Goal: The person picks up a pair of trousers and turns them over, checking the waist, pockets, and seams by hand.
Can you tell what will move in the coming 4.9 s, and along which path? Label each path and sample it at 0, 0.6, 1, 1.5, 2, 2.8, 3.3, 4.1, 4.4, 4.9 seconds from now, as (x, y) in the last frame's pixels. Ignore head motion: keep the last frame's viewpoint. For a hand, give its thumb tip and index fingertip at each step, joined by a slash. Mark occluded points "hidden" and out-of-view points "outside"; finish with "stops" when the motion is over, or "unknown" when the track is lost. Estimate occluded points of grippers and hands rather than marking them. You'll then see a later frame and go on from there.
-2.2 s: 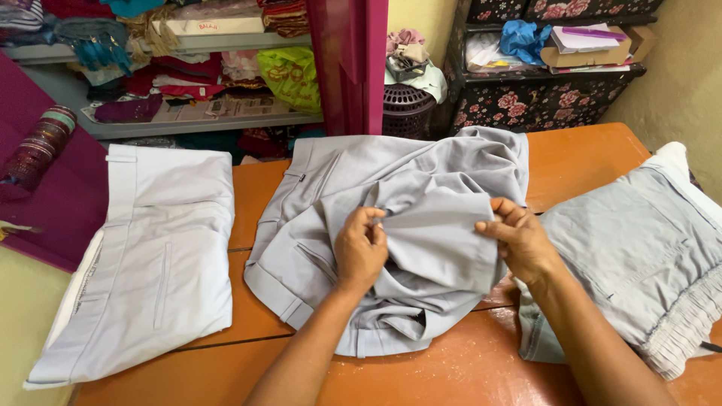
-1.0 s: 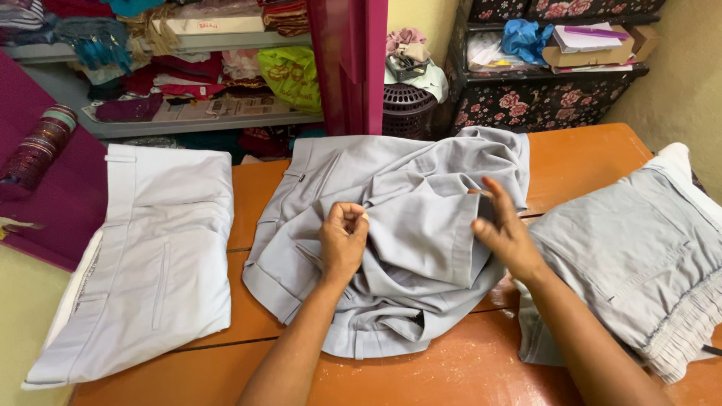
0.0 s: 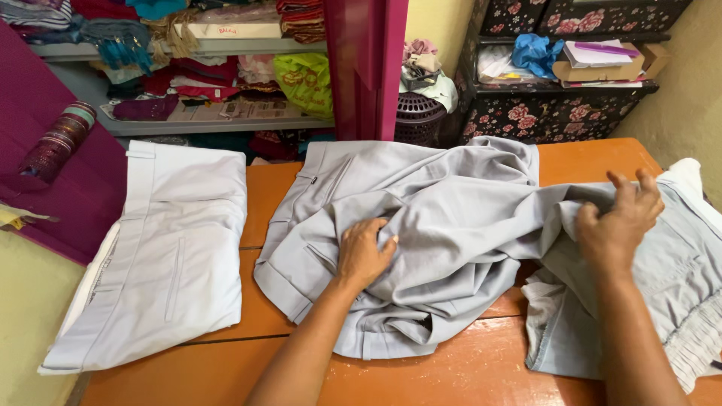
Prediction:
grey trousers with black waist lining: (417, 231) (420, 228) (422, 232) (425, 225) (433, 215) (454, 206) (453, 200) (460, 205) (467, 212) (438, 213)
left hand: (393, 237)/(383, 221) (395, 227)/(386, 226) (416, 252)/(389, 212) (407, 256)/(390, 223) (401, 232)/(386, 212) (376, 227)/(382, 210) (369, 221)/(371, 205) (346, 209)/(335, 206) (364, 203)/(357, 199) (304, 200)/(281, 182)
right hand: (592, 210)/(608, 182) (483, 252)/(471, 223) (568, 218)/(571, 204) (444, 315)/(428, 264) (452, 268)/(447, 245) (504, 216)/(525, 187) (474, 217)/(482, 181) (541, 170)/(546, 167) (554, 153)/(560, 138) (414, 155)/(426, 119)

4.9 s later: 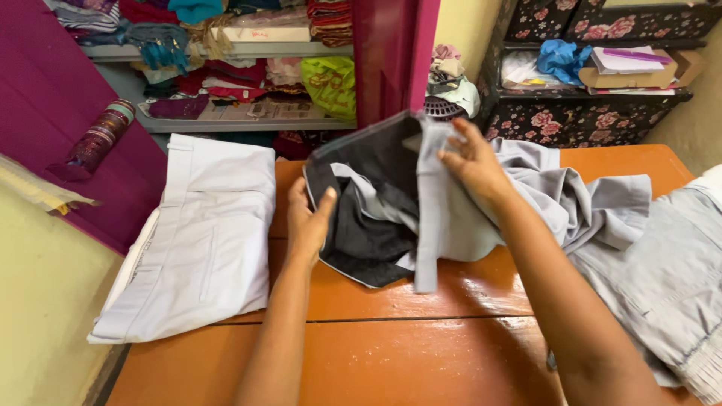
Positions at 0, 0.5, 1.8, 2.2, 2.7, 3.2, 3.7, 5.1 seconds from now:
grey trousers with black waist lining: (463, 211) (473, 200) (466, 202) (472, 194) (457, 211) (461, 209) (453, 205) (448, 211)
left hand: (332, 193)/(311, 176) (364, 235)/(321, 199) (393, 238)/(386, 222) (394, 266)/(392, 250) (365, 221)/(371, 226) (351, 209)/(355, 212) (321, 203)/(324, 205) (450, 176)/(425, 152)
right hand: (440, 153)/(452, 119) (404, 227)/(407, 192) (435, 257)/(404, 245) (442, 221)/(436, 213) (429, 192)/(434, 154) (458, 280)/(460, 267) (490, 238)/(511, 208) (546, 217)/(540, 193)

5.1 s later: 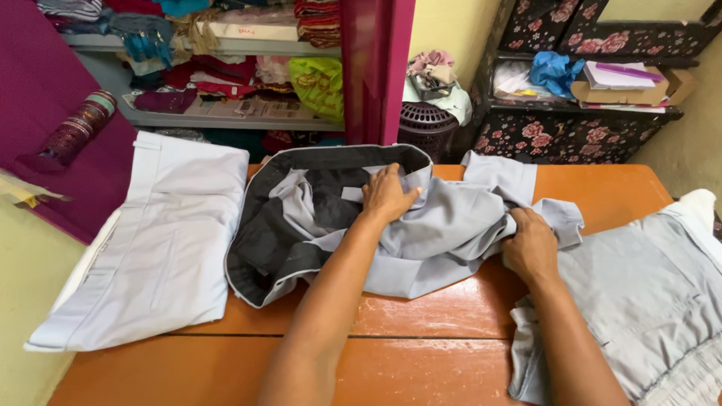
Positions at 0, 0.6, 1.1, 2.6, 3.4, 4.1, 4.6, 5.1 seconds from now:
grey trousers with black waist lining: (417, 226) (395, 207) (377, 209) (353, 206) (350, 208) (380, 218) (388, 219) (388, 218)
left hand: (419, 190)/(396, 164) (285, 126)/(269, 129) (286, 149)/(258, 132) (314, 239)/(305, 225) (321, 239)/(312, 229) (347, 258)/(338, 240) stops
right hand: (514, 236)/(510, 212) (517, 225)/(522, 201) (515, 221)/(522, 202) (522, 165)/(549, 136) (518, 197)/(516, 188) (635, 196)/(638, 186) (577, 226)/(596, 178) (587, 187)/(585, 185)

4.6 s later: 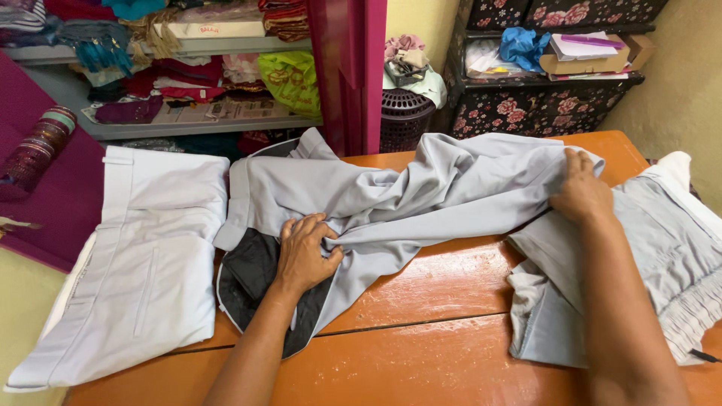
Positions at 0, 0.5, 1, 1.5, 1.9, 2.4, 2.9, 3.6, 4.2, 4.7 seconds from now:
grey trousers with black waist lining: (378, 209) (378, 208) (394, 212) (398, 210) (386, 210) (387, 215) (393, 213) (406, 212) (400, 215) (431, 212)
left hand: (339, 249)/(331, 236) (337, 249)/(330, 238) (333, 253)/(329, 242) (407, 209)/(396, 191) (441, 199)/(449, 189) (430, 240)/(446, 239) (425, 244)/(442, 221) (427, 238)/(431, 208) (412, 265)/(406, 229) (383, 275)/(368, 239)
right hand: (558, 197)/(572, 149) (565, 159)/(562, 156) (609, 177)/(594, 170) (474, 203)/(481, 172) (485, 195)/(490, 177) (509, 175)/(516, 145) (529, 149)/(523, 137) (592, 169)/(588, 155) (472, 248)/(461, 205) (554, 197)/(546, 194)

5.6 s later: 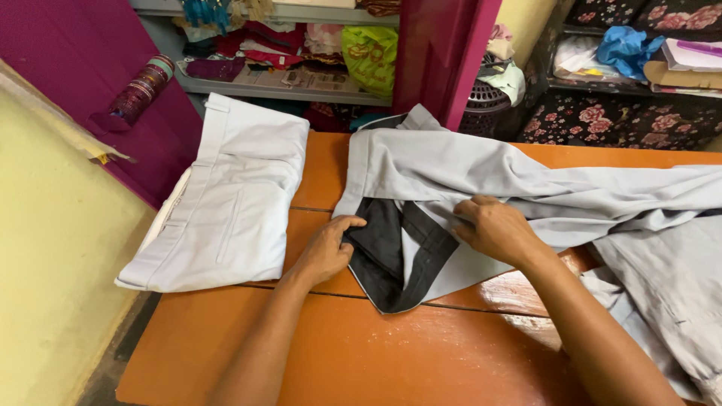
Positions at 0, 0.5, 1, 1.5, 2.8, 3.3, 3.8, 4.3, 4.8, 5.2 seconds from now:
grey trousers with black waist lining: (496, 192) (496, 199) (509, 204) (510, 203) (523, 206) (519, 213) (507, 208) (504, 206) (500, 215) (492, 216)
left hand: (344, 244)/(360, 222) (347, 245)/(353, 215) (349, 267)/(363, 220) (366, 237)/(362, 234) (400, 235)/(391, 211) (369, 212)/(363, 216) (348, 227)/(338, 233) (332, 217)/(332, 221) (329, 224)/(320, 226) (338, 225)/(321, 203)
right hand: (456, 230)/(459, 211) (399, 206)/(396, 183) (487, 164)/(483, 165) (494, 167)/(489, 164) (545, 230)/(539, 226) (526, 239)/(526, 240) (538, 257)/(550, 259) (586, 240)/(587, 234) (598, 215)/(603, 212) (546, 238)/(546, 229)

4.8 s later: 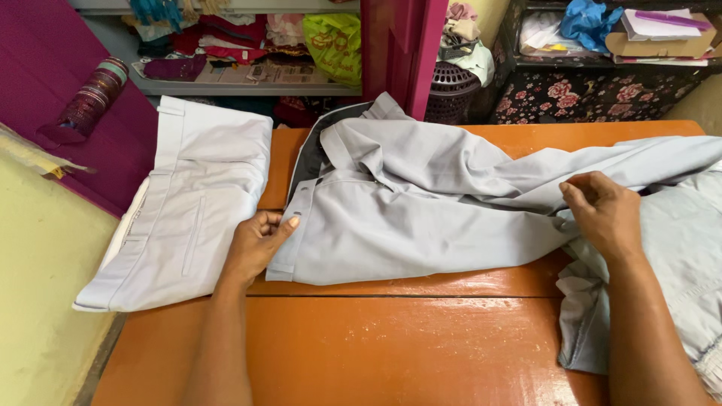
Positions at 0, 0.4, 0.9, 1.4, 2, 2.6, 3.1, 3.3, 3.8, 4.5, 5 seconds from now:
grey trousers with black waist lining: (468, 197) (462, 198) (454, 193) (445, 200) (436, 196) (439, 198) (440, 197) (441, 196) (452, 199) stops
left hand: (296, 223)/(289, 225) (306, 222)/(288, 201) (301, 233)/(309, 219) (309, 255)/(316, 229) (306, 242)/(310, 226) (305, 237)/(307, 215) (308, 231)/(305, 222) (305, 226)/(303, 219) (302, 247)/(306, 237) (297, 263)/(303, 256) (291, 261)/(299, 253)
right hand: (565, 188)/(570, 185) (515, 216)/(515, 207) (461, 252)/(460, 228) (459, 251)/(457, 233) (433, 241)/(433, 227) (378, 242)/(380, 235) (389, 239)/(388, 233) (386, 241)/(385, 234) (433, 255)/(432, 239) (470, 261)/(461, 253) (461, 262)/(455, 246)

